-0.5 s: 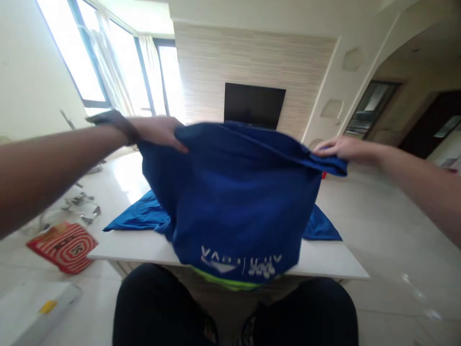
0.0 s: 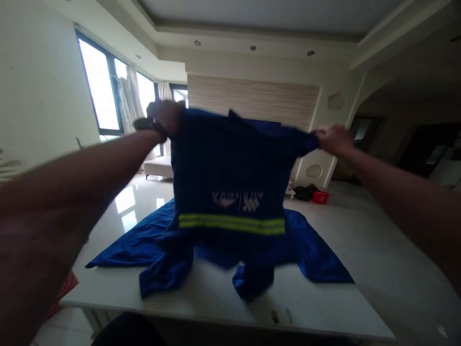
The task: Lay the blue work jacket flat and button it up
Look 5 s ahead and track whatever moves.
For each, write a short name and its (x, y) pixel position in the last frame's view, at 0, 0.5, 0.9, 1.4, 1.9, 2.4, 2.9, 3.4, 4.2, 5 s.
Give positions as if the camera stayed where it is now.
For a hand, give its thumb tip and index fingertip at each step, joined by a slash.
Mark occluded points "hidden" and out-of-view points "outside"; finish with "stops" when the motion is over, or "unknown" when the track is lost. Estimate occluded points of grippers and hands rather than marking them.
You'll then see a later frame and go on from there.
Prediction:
blue work jacket with yellow stripes: (241, 206) (249, 175) (230, 270) (228, 268) (231, 271) stops

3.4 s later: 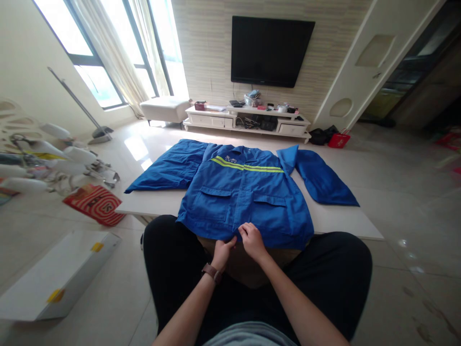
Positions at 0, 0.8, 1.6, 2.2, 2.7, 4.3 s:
left hand: (238, 236)/(235, 242) (241, 238)/(237, 247) (242, 242)/(237, 252) (242, 241)/(239, 252) (239, 242)/(235, 252) (237, 243)/(234, 253)
right hand: (239, 228)/(239, 235) (240, 227)/(242, 236) (243, 244)/(241, 235) (245, 243)/(241, 235) (243, 244)/(238, 234) (242, 246)/(235, 239)

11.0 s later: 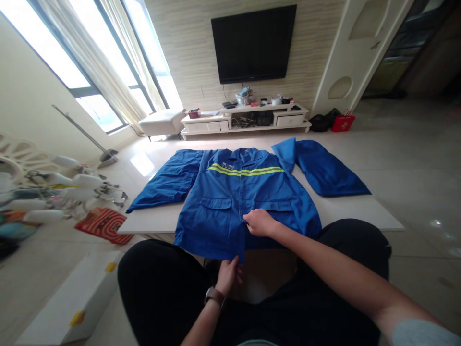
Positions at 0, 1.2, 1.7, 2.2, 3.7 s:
right hand: (248, 225)/(247, 224) (246, 215)/(244, 214) (244, 216)/(244, 213) (243, 217)/(241, 218) (242, 218)/(242, 217)

